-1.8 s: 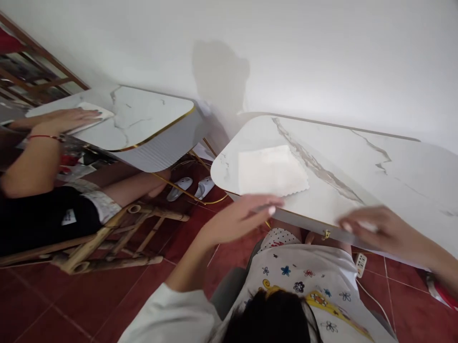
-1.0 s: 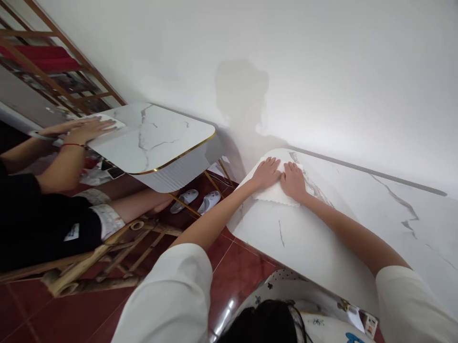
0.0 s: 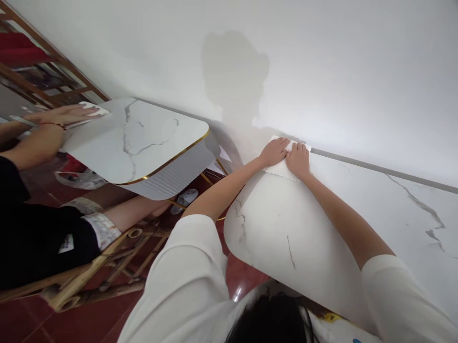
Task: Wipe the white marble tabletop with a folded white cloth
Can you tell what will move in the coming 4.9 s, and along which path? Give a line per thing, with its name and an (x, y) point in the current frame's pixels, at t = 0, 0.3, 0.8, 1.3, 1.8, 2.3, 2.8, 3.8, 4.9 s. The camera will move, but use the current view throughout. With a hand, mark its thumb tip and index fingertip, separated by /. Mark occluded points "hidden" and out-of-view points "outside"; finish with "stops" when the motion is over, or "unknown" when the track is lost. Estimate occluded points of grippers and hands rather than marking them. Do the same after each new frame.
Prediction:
folded white cloth: (286, 161) (275, 171) (260, 207) (279, 247) (302, 197) (303, 165) (305, 161) (316, 221) (332, 231)
left hand: (286, 150)/(291, 142) (277, 160)/(281, 151) (260, 198)/(263, 181) (276, 227)/(276, 205) (301, 182)/(304, 171) (303, 155)/(304, 147) (304, 152)/(307, 144) (313, 205)/(313, 187) (330, 212)/(331, 197)
right hand: (291, 151)/(292, 146) (281, 162)/(284, 153) (264, 200)/(268, 183) (283, 231)/(282, 208) (306, 184)/(304, 171) (308, 156)/(305, 149) (310, 153)/(308, 145) (321, 206)/(318, 189) (336, 214)/(331, 195)

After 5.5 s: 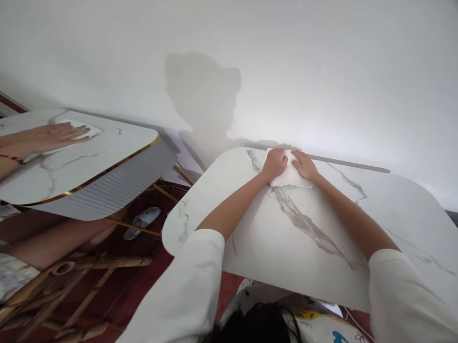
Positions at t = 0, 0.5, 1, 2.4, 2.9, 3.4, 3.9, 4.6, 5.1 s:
folded white cloth: (289, 171) (291, 164) (294, 173) (293, 189) (299, 247) (329, 245) (325, 193) (322, 174) (331, 189)
left hand: (284, 156)/(288, 155) (286, 152)/(287, 145) (289, 162)/(291, 157) (293, 171)/(292, 172) (299, 221)/(298, 205) (332, 221)/(333, 213) (326, 176)/(326, 174) (325, 158)/(326, 159) (333, 173)/(332, 169)
right hand: (293, 160)/(291, 152) (296, 155)/(292, 149) (299, 163)/(296, 157) (300, 171)/(296, 173) (305, 222)/(302, 207) (337, 222)/(330, 208) (332, 178)/(325, 172) (328, 159)/(322, 155) (335, 172)/(328, 166)

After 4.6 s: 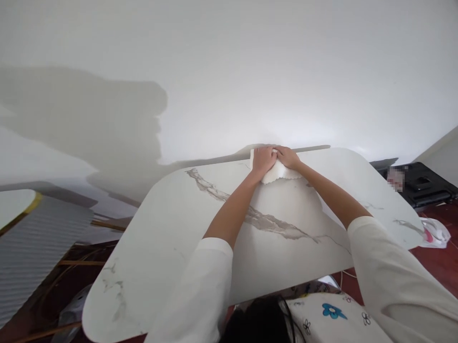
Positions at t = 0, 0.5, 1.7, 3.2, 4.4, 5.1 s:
folded white cloth: (277, 167) (288, 178) (327, 228) (307, 163) (362, 224) (347, 178)
left hand: (273, 151)/(275, 152) (283, 163)/(283, 159) (328, 207)/(324, 195) (310, 149)/(308, 147) (367, 203)/(361, 195) (351, 162)/(347, 160)
right hand: (277, 151)/(272, 148) (286, 161)/(279, 158) (329, 203)/(320, 193) (311, 147)/(304, 147) (367, 201)/(355, 191) (351, 161)/(343, 157)

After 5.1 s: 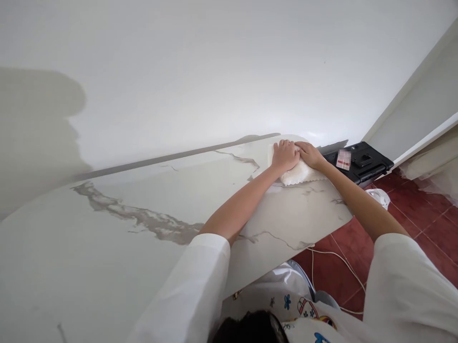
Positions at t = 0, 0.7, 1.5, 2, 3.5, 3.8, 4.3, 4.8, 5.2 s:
folded white cloth: (296, 166) (293, 148) (327, 186) (327, 214) (275, 146) (273, 149) (279, 165) (294, 203) (286, 224)
left hand: (296, 149)/(295, 147) (292, 134)/(290, 134) (334, 170)/(329, 165) (333, 195)/(329, 186) (274, 132)/(275, 133) (273, 134)/(274, 131) (279, 148)/(279, 143) (299, 184)/(296, 175) (283, 202)/(282, 190)
right hand: (298, 148)/(291, 144) (294, 134)/(288, 131) (334, 168)/(325, 162) (334, 194)/(325, 183) (278, 133)/(271, 129) (277, 133)/(271, 130) (282, 147)/(275, 141) (301, 181)/(293, 172) (288, 197)/(279, 188)

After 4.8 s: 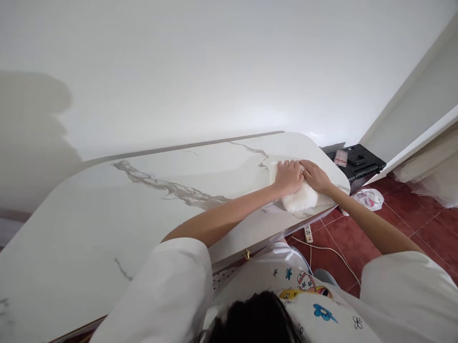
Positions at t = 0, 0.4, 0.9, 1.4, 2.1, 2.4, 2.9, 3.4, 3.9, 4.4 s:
folded white cloth: (296, 189) (290, 204) (268, 171) (260, 149) (259, 147) (264, 160) (275, 189) (276, 206) (258, 201) (243, 162)
left hand: (301, 171)/(299, 165) (288, 184)/(287, 176) (266, 155)/(263, 152) (257, 140)/(254, 139) (258, 139)/(254, 134) (262, 151)/(258, 144) (274, 179)/(267, 162) (276, 195)/(271, 183) (255, 190)/(252, 173) (240, 153)/(241, 146)
right hand: (303, 169)/(296, 163) (292, 181)/(284, 174) (272, 153)/(268, 146) (263, 137)/(260, 138) (263, 137)/(260, 132) (267, 148)/(264, 142) (279, 173)/(274, 164) (281, 188)/(275, 178) (261, 183)/(256, 173) (245, 149)/(242, 145)

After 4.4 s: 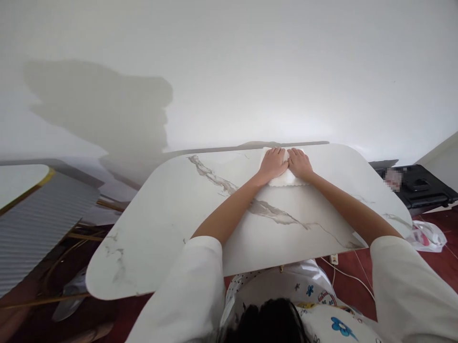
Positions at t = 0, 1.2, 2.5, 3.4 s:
folded white cloth: (286, 170) (282, 181) (265, 200) (258, 160)
left hand: (285, 161)/(286, 154) (281, 173)/(281, 162) (262, 189)/(264, 176) (256, 152)/(260, 144)
right hand: (290, 158)/(287, 153) (287, 168)/(283, 160) (268, 184)/(264, 174) (262, 148)/(261, 144)

